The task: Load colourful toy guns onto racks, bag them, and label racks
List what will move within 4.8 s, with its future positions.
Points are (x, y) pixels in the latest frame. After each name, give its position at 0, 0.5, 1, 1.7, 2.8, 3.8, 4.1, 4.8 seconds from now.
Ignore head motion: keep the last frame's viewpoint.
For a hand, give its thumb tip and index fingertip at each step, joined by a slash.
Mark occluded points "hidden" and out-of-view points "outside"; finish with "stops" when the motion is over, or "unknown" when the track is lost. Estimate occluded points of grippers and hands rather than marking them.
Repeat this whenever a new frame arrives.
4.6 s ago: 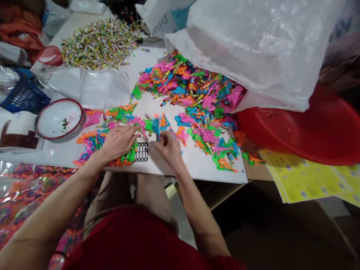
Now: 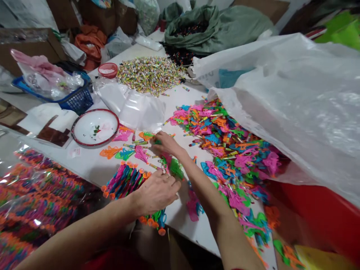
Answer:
orange toy gun: hidden hidden (183, 145) (180, 196) (166, 204) stops
orange toy gun: hidden hidden hidden hidden hidden hidden (144, 139) (187, 145)
left hand: (177, 196)/(176, 187) (177, 196)/(176, 187) (174, 191)/(175, 183) (173, 184)/(175, 173) (174, 183)/(174, 174) (160, 155)/(161, 144) (140, 146)/(136, 142) (177, 149)/(169, 151)
right hand: (152, 144)/(151, 140) (170, 128)/(168, 127) (184, 148)/(188, 146) (174, 207)/(173, 204) (163, 214)/(169, 199) (171, 214)/(175, 198) (184, 214)/(182, 205) (185, 165)/(179, 162)

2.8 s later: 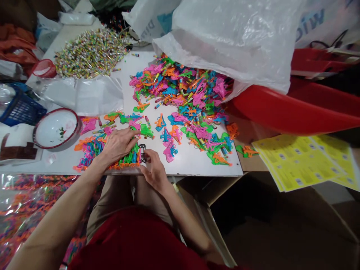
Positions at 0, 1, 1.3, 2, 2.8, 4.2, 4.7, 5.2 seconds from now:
orange toy gun: hidden hidden (110, 120) (133, 102) (138, 154) hidden hidden hidden
left hand: (138, 138)/(139, 133) (115, 122)/(115, 114) (109, 127)/(105, 126) (123, 108)/(123, 115) (143, 137)/(139, 130) (139, 142)/(141, 134) stops
right hand: (140, 165)/(141, 152) (147, 163)/(149, 151) (158, 158)/(158, 154) (137, 119)/(135, 120) (141, 147)/(139, 146) (187, 98)/(184, 99) (159, 153)/(157, 152) (151, 155)/(152, 149)

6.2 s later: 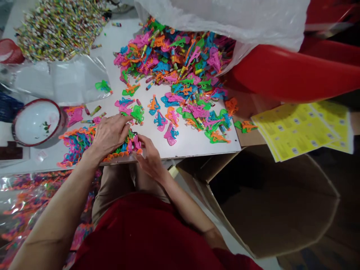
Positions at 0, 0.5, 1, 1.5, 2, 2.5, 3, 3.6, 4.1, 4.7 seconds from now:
black wire rack of toy guns: (101, 146) (101, 146) (101, 146) (101, 146) (101, 146) (101, 146) (101, 146) (101, 146) (101, 146) (109, 149)
blue and green toy guns: hidden hidden hidden hidden (226, 132) (237, 127) (165, 120) (138, 139) (136, 146) hidden
left hand: (129, 125)/(132, 119) (130, 126)/(132, 123) (131, 128)/(131, 131) (132, 130)/(137, 125) (134, 131)/(140, 125) (134, 128)/(132, 128) (133, 126)/(134, 115) (142, 133)/(137, 116) (139, 130)/(139, 120) (144, 154)/(146, 140)
right hand: (136, 151)/(138, 134) (132, 154)/(129, 137) (157, 130)/(153, 117) (163, 79)/(159, 77) (236, 128)/(235, 127) (237, 124)/(239, 122) (172, 127)/(171, 122) (141, 136)/(134, 135) (136, 138)/(131, 134) (152, 146)/(147, 141)

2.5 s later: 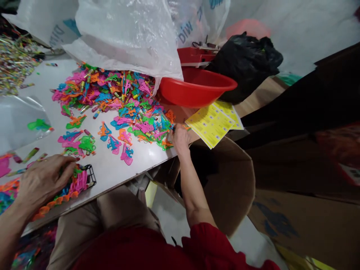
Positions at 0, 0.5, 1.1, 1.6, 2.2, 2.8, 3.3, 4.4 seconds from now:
black wire rack of toy guns: (42, 191) (42, 191) (42, 191) (42, 191) (49, 193) (44, 198) (40, 202) (63, 183)
blue and green toy guns: (173, 133) (109, 144) (89, 170) (90, 178) hidden hidden hidden hidden
left hand: (75, 161)/(76, 161) (72, 160)/(74, 148) (85, 163)/(80, 148) (82, 162)/(83, 150) (86, 186)/(87, 170) (54, 219)/(50, 208) (31, 235)/(17, 226) (25, 184)/(26, 173)
right hand: (172, 131)/(174, 129) (118, 148)/(116, 144) (91, 166)/(83, 167) (88, 169)/(82, 167) (105, 172)/(101, 168) (36, 180)/(28, 177) (37, 176)/(33, 175) (50, 161)/(57, 156)

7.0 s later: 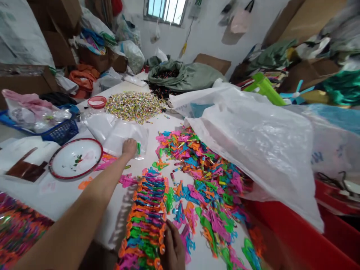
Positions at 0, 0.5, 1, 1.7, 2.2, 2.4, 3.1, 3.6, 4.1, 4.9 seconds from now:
black wire rack of toy guns: (147, 214) (141, 244) stops
clear plastic bag: (127, 140) (130, 141) (165, 185) outside outside outside (138, 223) (136, 220) (142, 225) (138, 242)
left hand: (141, 147)/(138, 143) (133, 124)/(129, 122) (154, 179)/(157, 178) outside outside outside (141, 184)/(139, 165) (142, 187)/(146, 169) (143, 199)/(147, 178) (141, 199)/(145, 183)

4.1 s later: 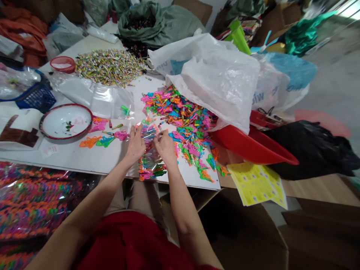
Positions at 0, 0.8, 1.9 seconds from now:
clear plastic bag: (144, 148) (144, 145) (130, 142)
left hand: (141, 139)/(141, 125) (140, 130)/(140, 122) (124, 163)/(121, 165)
right hand: (157, 139)/(159, 135) (167, 132)/(165, 133) (143, 153)/(139, 138)

